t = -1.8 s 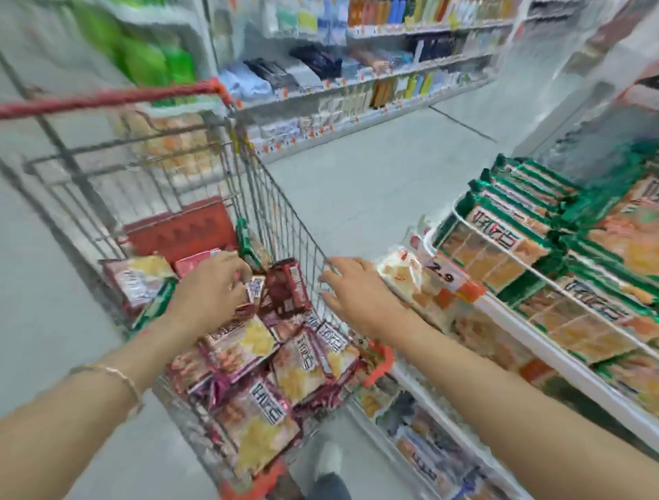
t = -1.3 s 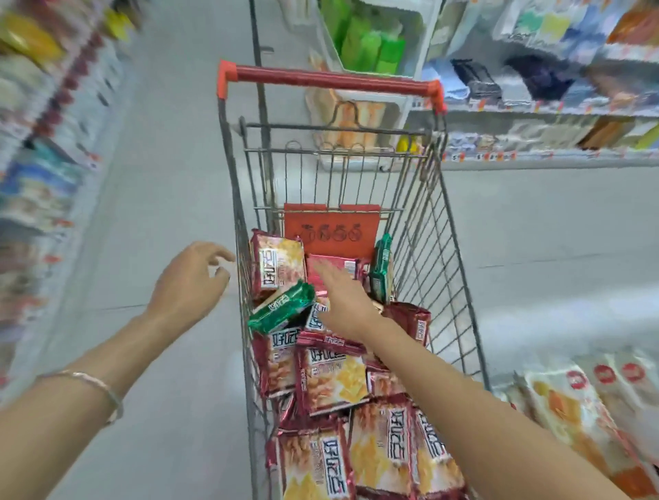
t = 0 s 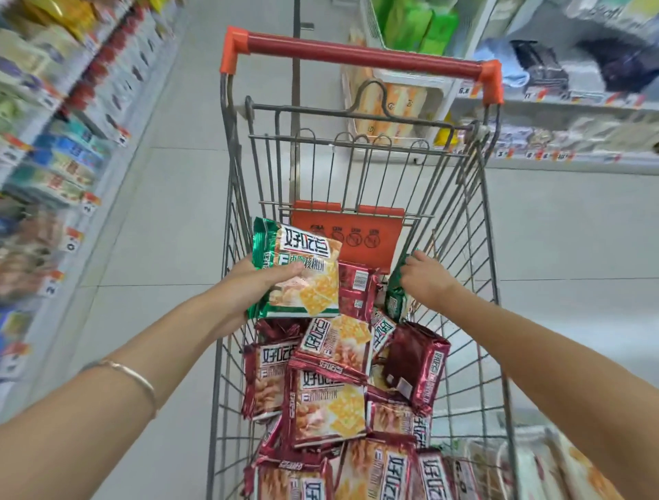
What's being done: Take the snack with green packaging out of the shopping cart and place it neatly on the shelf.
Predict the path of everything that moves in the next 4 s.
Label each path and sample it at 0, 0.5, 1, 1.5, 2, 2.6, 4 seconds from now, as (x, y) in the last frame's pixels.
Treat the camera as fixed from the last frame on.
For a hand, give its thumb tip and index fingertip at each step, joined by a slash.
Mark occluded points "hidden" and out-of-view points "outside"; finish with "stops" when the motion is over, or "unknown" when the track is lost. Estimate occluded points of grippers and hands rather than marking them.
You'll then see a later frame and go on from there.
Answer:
green biscuit packet: (297, 271) (298, 251) (334, 350) (430, 484) outside hidden hidden
green biscuit packet: (396, 289) (423, 243) (470, 371) outside hidden hidden hidden
left hand: (307, 269)/(298, 258) (312, 232)/(273, 225) (304, 322)/(305, 308) outside unknown
right hand: (412, 284)/(407, 283) (511, 201)/(491, 213) (473, 446)/(461, 442) outside unknown

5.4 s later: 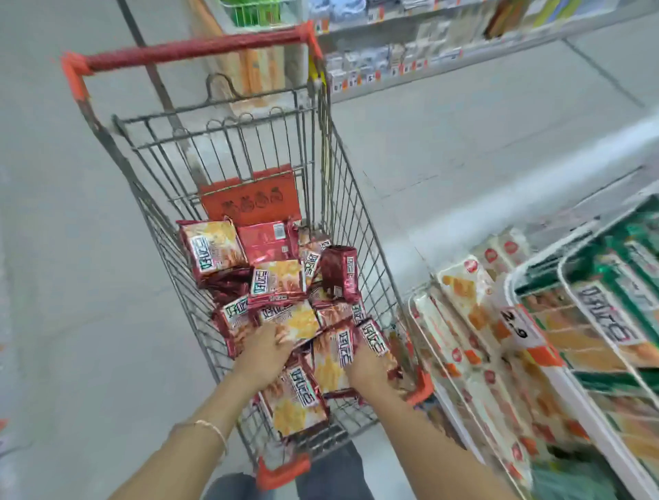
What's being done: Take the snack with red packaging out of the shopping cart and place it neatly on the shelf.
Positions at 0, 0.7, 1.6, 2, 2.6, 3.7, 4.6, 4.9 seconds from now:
red biscuit packet: (290, 323) (289, 321) (260, 289) (254, 252) hidden outside hidden hidden
red biscuit packet: (340, 271) (334, 260) (336, 254) (304, 206) outside outside outside outside
left hand: (292, 340)/(285, 333) (293, 306)/(277, 310) (220, 252)/(213, 280) (203, 224)/(234, 230) unknown
right hand: (347, 368)/(359, 354) (338, 277)/(339, 252) (331, 221)/(346, 236) (323, 236)/(317, 255) unknown

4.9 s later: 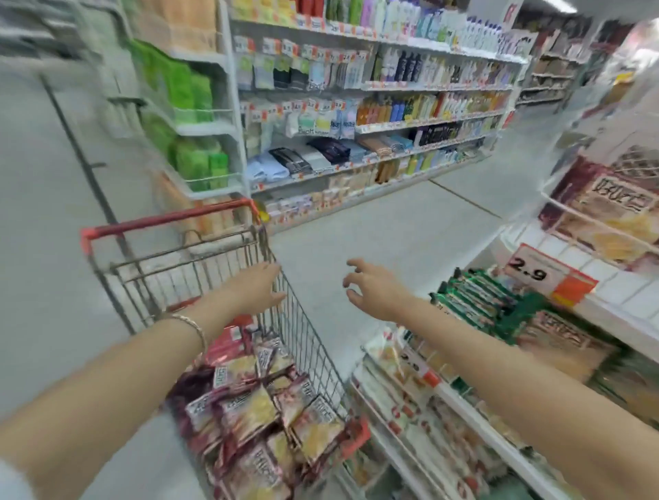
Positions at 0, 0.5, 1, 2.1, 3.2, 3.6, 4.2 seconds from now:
red biscuit packet: (237, 373) (237, 373) (225, 369) (223, 384) (259, 254) (539, 117) outside
red biscuit packet: (317, 428) (317, 428) (317, 428) (287, 386) (304, 274) (604, 161) (639, 246)
left hand: (286, 294)/(278, 261) (197, 382)/(193, 374) (225, 367)/(219, 402) (198, 354)/(193, 391) (306, 263)/(299, 264) (618, 133)/(588, 146) (644, 240)/outside
right hand: (348, 291)/(347, 286) (272, 382)/(275, 381) (234, 389)/(241, 400) (286, 371)/(281, 369) (314, 256)/(311, 274) outside/(594, 164) outside/(656, 227)

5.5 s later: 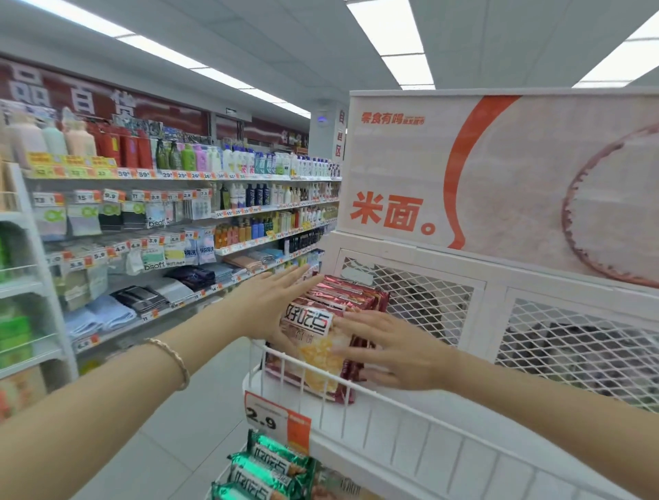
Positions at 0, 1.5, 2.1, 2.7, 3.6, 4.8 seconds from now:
red biscuit packet: (314, 345) hidden hidden hidden (304, 364) (304, 364)
red biscuit packet: outside outside outside outside outside (283, 322)
red biscuit packet: outside outside outside outside outside (334, 318)
left hand: (307, 356)/(324, 271) outside outside outside outside (297, 276)/(307, 281)
right hand: (352, 369)/(327, 344) outside outside outside outside (347, 301)/(378, 285)

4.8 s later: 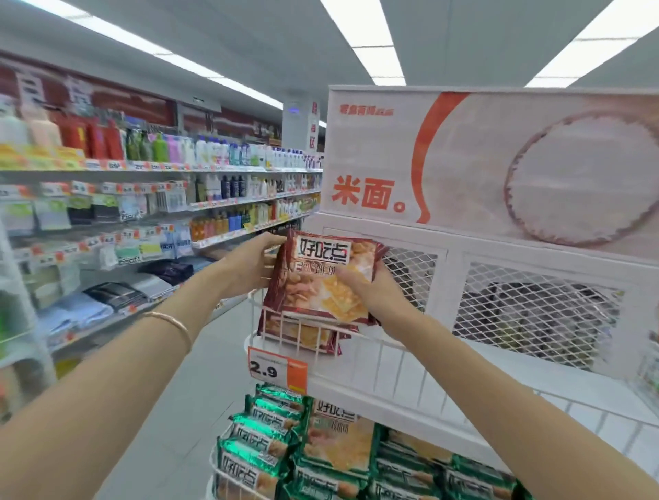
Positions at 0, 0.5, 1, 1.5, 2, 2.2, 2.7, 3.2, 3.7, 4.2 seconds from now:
red biscuit packet: (278, 289) (298, 322) (296, 332) (294, 327) stops
red biscuit packet: (324, 276) (422, 254) (438, 270) (408, 313) (397, 306) (395, 306) (396, 298) stops
left hand: (289, 247)/(297, 252) (299, 282)/(314, 254) (346, 286)/(349, 246) (386, 287)/(403, 270) (380, 307)/(416, 272) (370, 317)/(407, 276) (341, 251)/(341, 236) (145, 327)/(148, 302) outside outside
right hand: (334, 264)/(358, 253) (423, 245)/(435, 243) (439, 263)/(448, 257) (411, 303)/(415, 300) (421, 336)/(406, 302) (423, 331)/(406, 301) (390, 282)/(381, 261) (229, 272)/(236, 260) outside outside

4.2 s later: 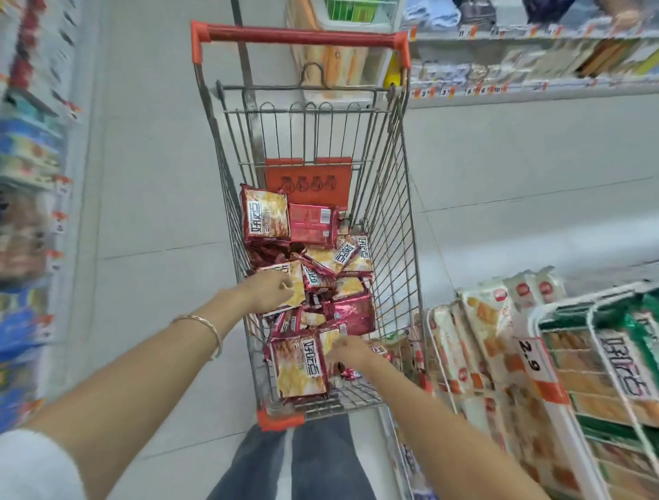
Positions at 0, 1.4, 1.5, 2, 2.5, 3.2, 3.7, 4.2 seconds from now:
red biscuit packet: (280, 287) (298, 292) (301, 287) (312, 249) outside hidden hidden hidden
red biscuit packet: (373, 354) (365, 344) (360, 324) (360, 266) outside hidden outside outside
left hand: (293, 290)/(291, 287) (306, 261)/(284, 275) (306, 253)/(279, 267) (359, 226)/(336, 245) outside unknown
right hand: (332, 362)/(341, 357) (366, 351)/(375, 342) (368, 330)/(383, 312) (377, 243)/(381, 232) outside unknown

